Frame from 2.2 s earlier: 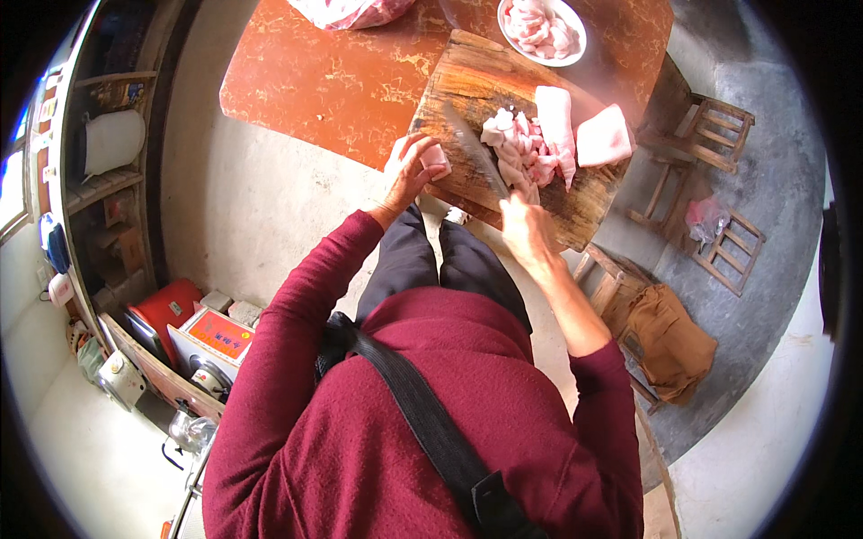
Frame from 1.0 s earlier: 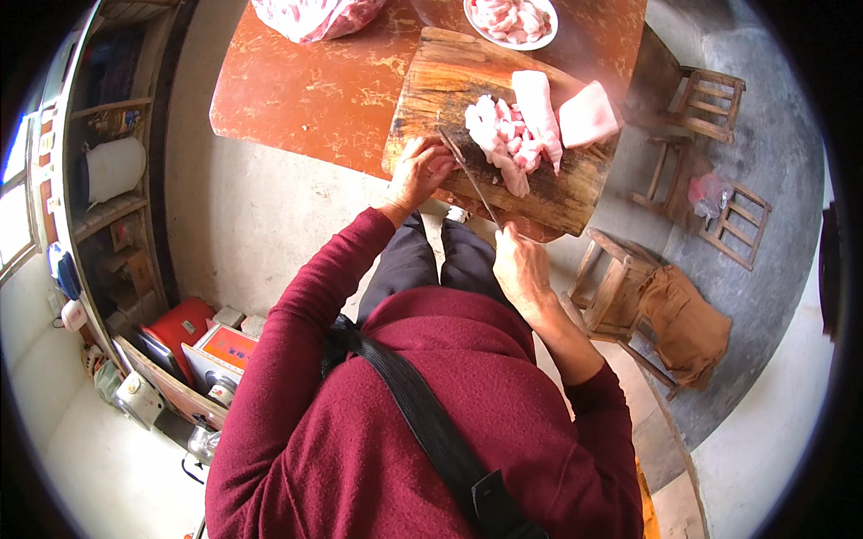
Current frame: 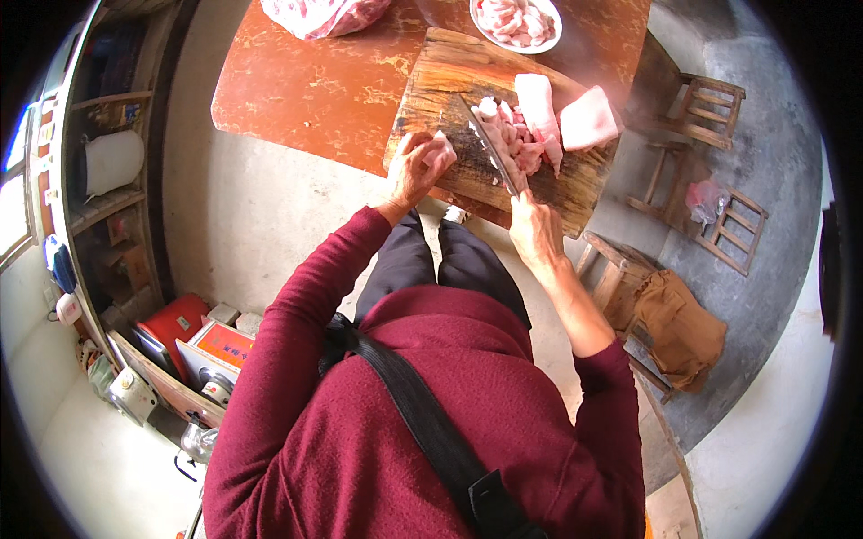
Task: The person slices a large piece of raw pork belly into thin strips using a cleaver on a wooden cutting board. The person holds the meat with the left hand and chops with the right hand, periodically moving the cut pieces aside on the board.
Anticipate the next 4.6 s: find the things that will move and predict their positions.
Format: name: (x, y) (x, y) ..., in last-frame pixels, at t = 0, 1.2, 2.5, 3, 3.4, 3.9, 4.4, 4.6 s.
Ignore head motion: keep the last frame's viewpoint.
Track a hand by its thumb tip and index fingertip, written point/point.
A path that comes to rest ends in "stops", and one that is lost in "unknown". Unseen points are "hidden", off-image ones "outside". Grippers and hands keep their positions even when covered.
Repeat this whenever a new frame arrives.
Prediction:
steel cleaver with wooden handle: (487, 143) (456, 140) (443, 144) (437, 113) (423, 114) (458, 136) (452, 163) (425, 140)
left hand: (444, 157)/(441, 143) (446, 169)/(446, 155) (431, 157)/(441, 149) (424, 151)/(430, 140) (437, 153)/(439, 144) stops
right hand: (515, 205)/(517, 204) (507, 203)/(506, 200) (498, 197)/(495, 188) (490, 173)/(487, 165) (465, 172)/(468, 172) (498, 197)/(503, 196) (500, 220)/(500, 212) (482, 195)/(481, 191)

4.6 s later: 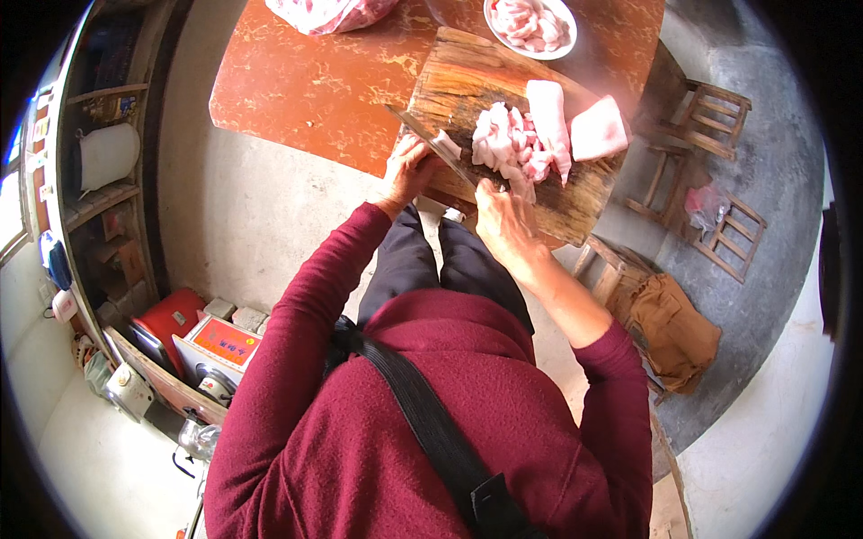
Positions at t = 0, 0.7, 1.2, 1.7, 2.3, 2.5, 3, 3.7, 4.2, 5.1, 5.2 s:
steel cleaver with wooden handle: (433, 144) (453, 149) (445, 142) (475, 156) (467, 148) (469, 157) (457, 122) (576, 200) (524, 221) (494, 186) (493, 183)
small chunk of pork belly: (444, 147) (443, 156) (446, 154) (460, 160) (459, 162) (459, 163) (453, 160) hidden hidden hidden hidden
left hand: (441, 160)/(437, 152) (448, 160)/(444, 154) (444, 160)/(444, 150) (455, 170)/(465, 163) (451, 167)/(463, 163) (450, 167)/(461, 161) (452, 162)/(453, 156) (495, 173)/(508, 116) (497, 181)/(536, 144) (473, 144)/(518, 128) (476, 144)/(516, 124)
right hand: (489, 203)/(488, 198) (499, 202)/(503, 203) (493, 197)/(494, 196) (510, 213)/(518, 215) (504, 203)/(512, 207) (505, 210)/(511, 212) (489, 177)/(497, 182) (546, 234)/(541, 238) (490, 246)/(480, 252) (456, 217)/(450, 221) (456, 215)/(450, 219)

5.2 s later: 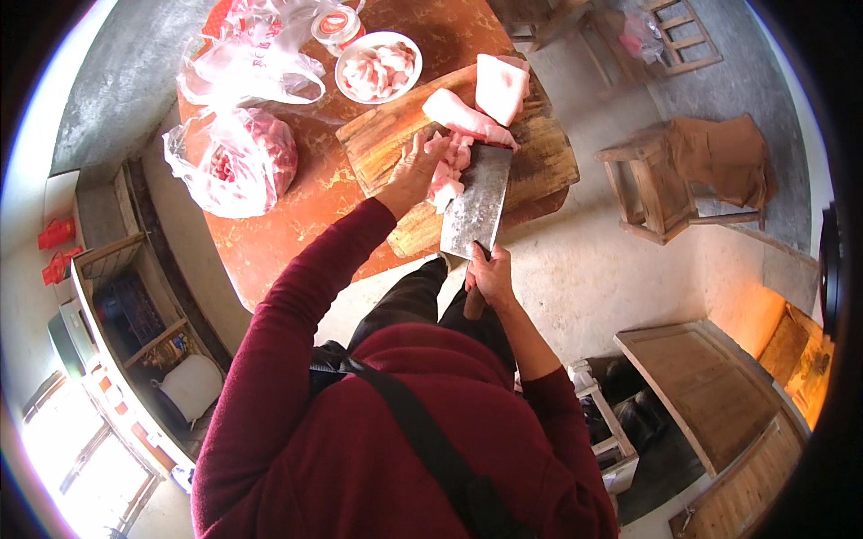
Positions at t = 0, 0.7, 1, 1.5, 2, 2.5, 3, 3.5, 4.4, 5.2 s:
steel cleaver with wooden handle: (476, 199) (415, 89) (411, 78) (427, 81) (474, 94) (503, 119) (554, 157) (575, 161) (476, 166) (467, 178)
pile of sliced pork pieces: (449, 168) (384, 72) (386, 65) (388, 62) (390, 64) (382, 64) stops
long strip of pork belly: (468, 119) (468, 119) (468, 119) (468, 119) (468, 119) (468, 119) (468, 119) (475, 128) (434, 192) (438, 176)
left hand: (443, 183)/(452, 143) (384, 96)/(384, 58) (393, 84)/(387, 48) (391, 87)/(387, 45) (422, 78)/(421, 50) (403, 105)/(410, 97) (428, 94)/(436, 84) (476, 140)/(481, 127) (426, 219)/(412, 208) (451, 178)/(453, 164)
right hand: (472, 246)/(471, 252) (422, 131)/(427, 142) (415, 112)/(419, 123) (436, 121)/(432, 110) (474, 140)/(474, 144) (504, 168)/(505, 180) (547, 207)/(544, 220) (569, 209)/(567, 221) (530, 203)/(537, 202) (525, 212)/(524, 207)

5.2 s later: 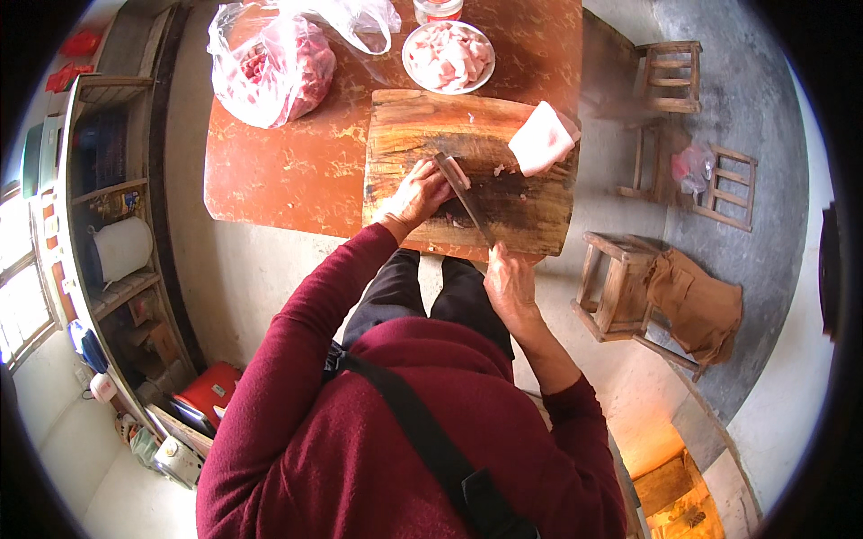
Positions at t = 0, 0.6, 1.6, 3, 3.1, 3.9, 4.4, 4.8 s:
steel cleaver with wooden handle: (462, 197) (423, 142) (453, 177) (408, 133) (419, 142) (432, 166) (461, 180) (459, 200)
left hand: (449, 188)/(457, 177) (451, 185)/(455, 170) (447, 183)/(448, 171) (444, 185)/(443, 178) (443, 183)/(444, 175) (438, 183)/(438, 173) (440, 179)/(439, 170) (440, 191)/(441, 181)
right hand: (496, 255)/(497, 250) (466, 197)/(469, 195) (491, 234)/(492, 225) (454, 186)/(458, 184) (464, 193)/(468, 193) (474, 219)/(474, 217) (492, 229)/(496, 230) (499, 258)/(499, 247)

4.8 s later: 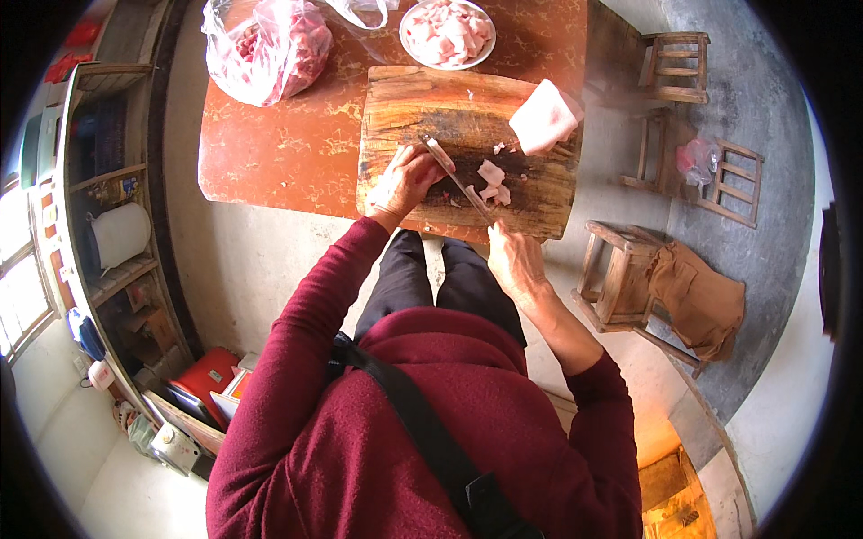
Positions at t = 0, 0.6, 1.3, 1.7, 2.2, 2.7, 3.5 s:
steel cleaver with wooden handle: (457, 179) (397, 114) (441, 163) (394, 117) (445, 168) (417, 139) (430, 163)
right hand: (498, 240)/(498, 229) (443, 170)/(446, 165) (489, 223)/(489, 217) (440, 169)/(444, 168) (493, 228)/(492, 219) (461, 192)/(461, 185) (469, 221)/(471, 216)

